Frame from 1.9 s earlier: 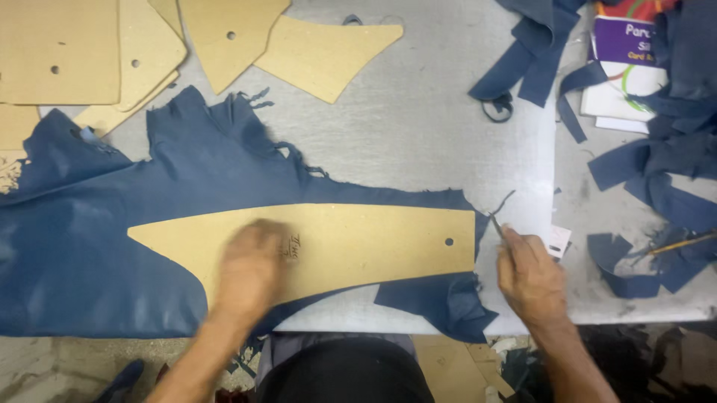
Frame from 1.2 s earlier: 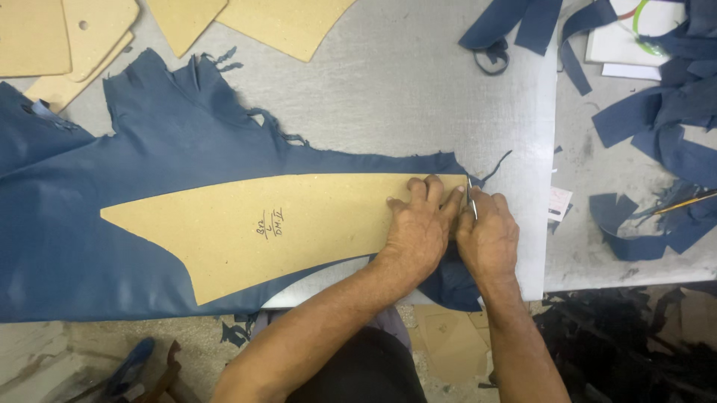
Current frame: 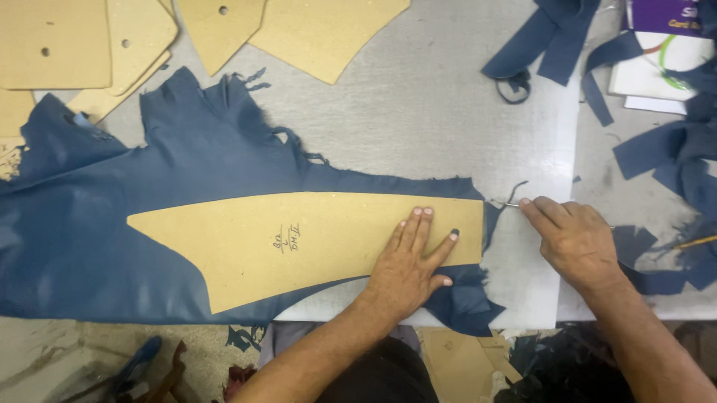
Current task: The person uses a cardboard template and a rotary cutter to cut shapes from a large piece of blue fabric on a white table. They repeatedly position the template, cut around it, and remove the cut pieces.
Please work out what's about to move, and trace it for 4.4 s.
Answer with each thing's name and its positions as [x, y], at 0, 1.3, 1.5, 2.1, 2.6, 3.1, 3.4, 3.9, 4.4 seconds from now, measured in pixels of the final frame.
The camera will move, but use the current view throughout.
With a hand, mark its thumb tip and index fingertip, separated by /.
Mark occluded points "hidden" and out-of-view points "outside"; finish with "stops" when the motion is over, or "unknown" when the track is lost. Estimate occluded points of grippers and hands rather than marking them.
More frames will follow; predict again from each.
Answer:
long curved cardboard template: [311, 238] [342, 225] [337, 230] [345, 230] [325, 234] [336, 233] [326, 235] [314, 235] [310, 232]
slim metal cutting knife: [513, 205] [183, 244] [162, 233] [175, 243] [205, 256] [243, 330] [248, 312] [389, 272] [498, 266]
left hand: [453, 283]/[453, 234] [223, 196]/[225, 182] [229, 201]/[227, 189] [249, 195]/[249, 182] [219, 202]/[234, 205] [224, 211]/[242, 204] [227, 244]/[234, 197] [230, 281]/[239, 207] [272, 263]/[264, 192]
right hand: [547, 227]/[520, 202] [183, 259]/[187, 238] [154, 239]/[161, 217] [168, 245]/[174, 242] [213, 268]/[203, 250] [241, 342]/[243, 322] [259, 332]/[246, 309] [391, 284]/[367, 268] [504, 279]/[505, 259]

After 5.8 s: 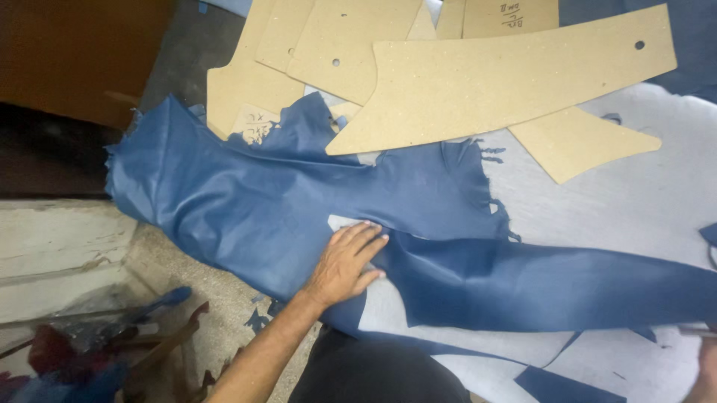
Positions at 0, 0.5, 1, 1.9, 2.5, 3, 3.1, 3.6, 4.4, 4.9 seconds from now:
slim metal cutting knife: hidden outside [683, 225] [576, 383] [513, 322] [557, 381] [567, 332] [575, 269] [634, 384] outside
large blue leather hide: [308, 196] [308, 196] [308, 196] [308, 196] [308, 196] [308, 196] [294, 204] [310, 218] [425, 306] [436, 310]
long curved blue leather panel: hidden [506, 211] [469, 103] [466, 97] stops
small blue leather scrap: [571, 388] [571, 388] [571, 388] [541, 330] [477, 298] hidden hidden hidden hidden hidden
left hand: [381, 278]/[386, 242] [403, 267]/[403, 238] [374, 141]/[372, 117] [503, 311]/[498, 303] [416, 309]/[413, 294] [362, 312]/[354, 290] [374, 329]/[372, 301] [398, 360]/[387, 351] [420, 271]/[417, 252] [437, 253]/[425, 246]

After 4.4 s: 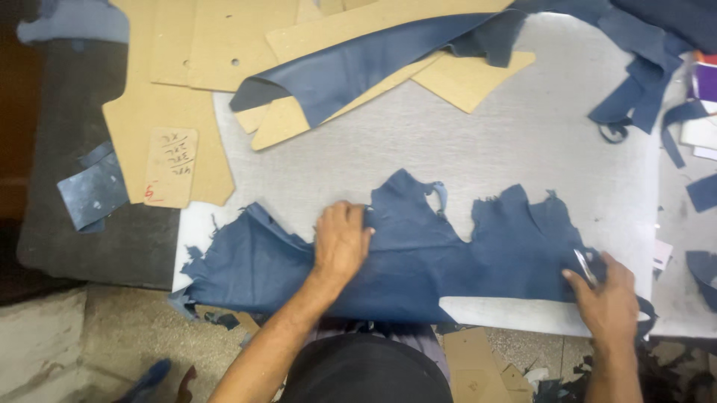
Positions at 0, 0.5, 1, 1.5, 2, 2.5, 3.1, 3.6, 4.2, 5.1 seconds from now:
slim metal cutting knife: [586, 269] [643, 228] [571, 222] [507, 217] [627, 248] [621, 247] [615, 246] [612, 263] hidden hidden
large blue leather hide: [392, 269] [408, 265] [401, 156] [394, 153] [408, 188] [399, 182] [404, 185] [394, 195] [420, 201] [409, 179]
left hand: [376, 237]/[367, 219] [383, 212]/[371, 209] [373, 29]/outside [300, 230]/[283, 234] [191, 259]/[188, 269] [174, 255]/[166, 262] [174, 264]/[158, 276] [165, 297]/[144, 316] [353, 236]/[319, 197] [305, 198]/[270, 168]
right hand: [566, 272]/[608, 257] [625, 224]/[637, 237] [605, 48]/[628, 30] [497, 221]/[515, 221] [608, 248]/[625, 242] [585, 244]/[594, 246] [601, 242]/[608, 246] [598, 262]/[603, 258] [611, 257]/[610, 258] unknown

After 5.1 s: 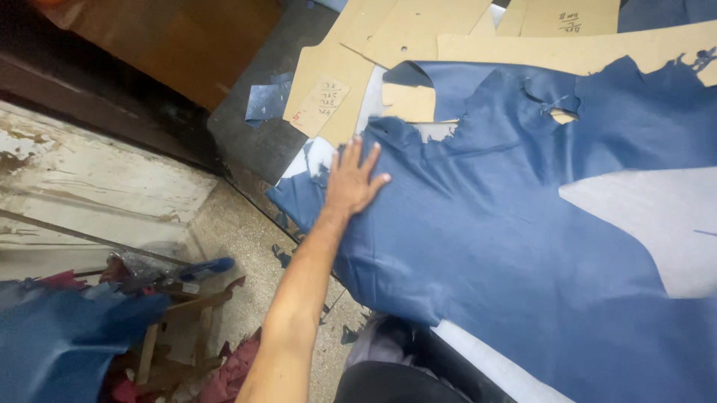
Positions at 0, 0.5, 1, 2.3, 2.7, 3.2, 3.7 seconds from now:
large blue leather hide: [504, 218] [499, 228] [482, 224] [505, 220] [485, 219] [478, 218] [493, 218]
left hand: [400, 180]/[386, 143] [413, 288]/[417, 243] [327, 259]/[338, 254] [353, 277]/[373, 276] [354, 279]/[349, 264] [340, 316]/[341, 314] [363, 303]/[360, 298]

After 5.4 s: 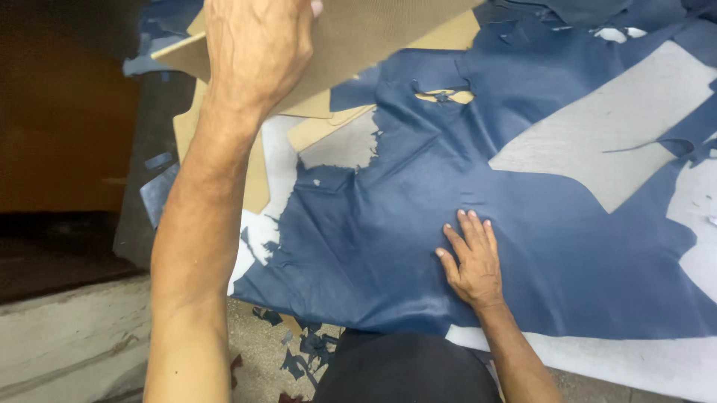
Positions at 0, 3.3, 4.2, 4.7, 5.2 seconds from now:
long curved cardboard template: [358, 39] [554, 262] [506, 235] [486, 234] [494, 236]
large blue leather hide: [443, 201] [431, 190] [444, 273] stops
left hand: [303, 9]/[299, 1] [299, 188]/[290, 191] [389, 222]/[367, 195] [393, 230]/[369, 195] [396, 229]/[368, 194]

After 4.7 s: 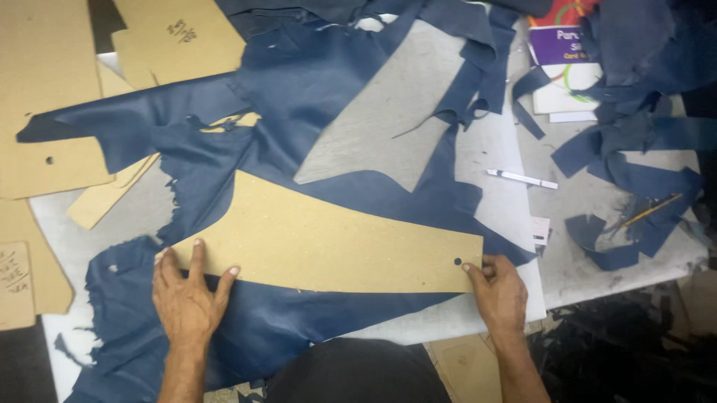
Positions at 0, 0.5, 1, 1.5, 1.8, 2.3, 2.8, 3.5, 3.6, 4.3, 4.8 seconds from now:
long curved cardboard template: [323, 244] [332, 243] [344, 237] [325, 241] [328, 242] [339, 242] [346, 236] [348, 235] [347, 232] [334, 240] [346, 236]
slim metal cutting knife: [523, 179] [523, 179] [523, 179] [523, 179] [523, 179] [523, 179] [523, 179] [523, 179] [523, 179] [523, 179] [472, 165]
left hand: [237, 269]/[199, 242] [242, 265]/[199, 241] [246, 260]/[200, 238] [243, 264]/[199, 239] [243, 266]/[199, 242] [248, 262]/[201, 239] [255, 256]/[200, 234] [258, 259]/[201, 234] [257, 259]/[200, 234] [270, 244]/[220, 211] [316, 235]/[263, 178]
right hand: [465, 265]/[482, 257] [471, 259]/[487, 245] [474, 251]/[490, 239] [486, 266]/[496, 246] [485, 273]/[483, 254] [485, 267]/[481, 256] [483, 252]/[483, 242] [471, 253]/[471, 241] [472, 248]/[474, 237] [526, 214]/[532, 195] [472, 177]/[474, 169]

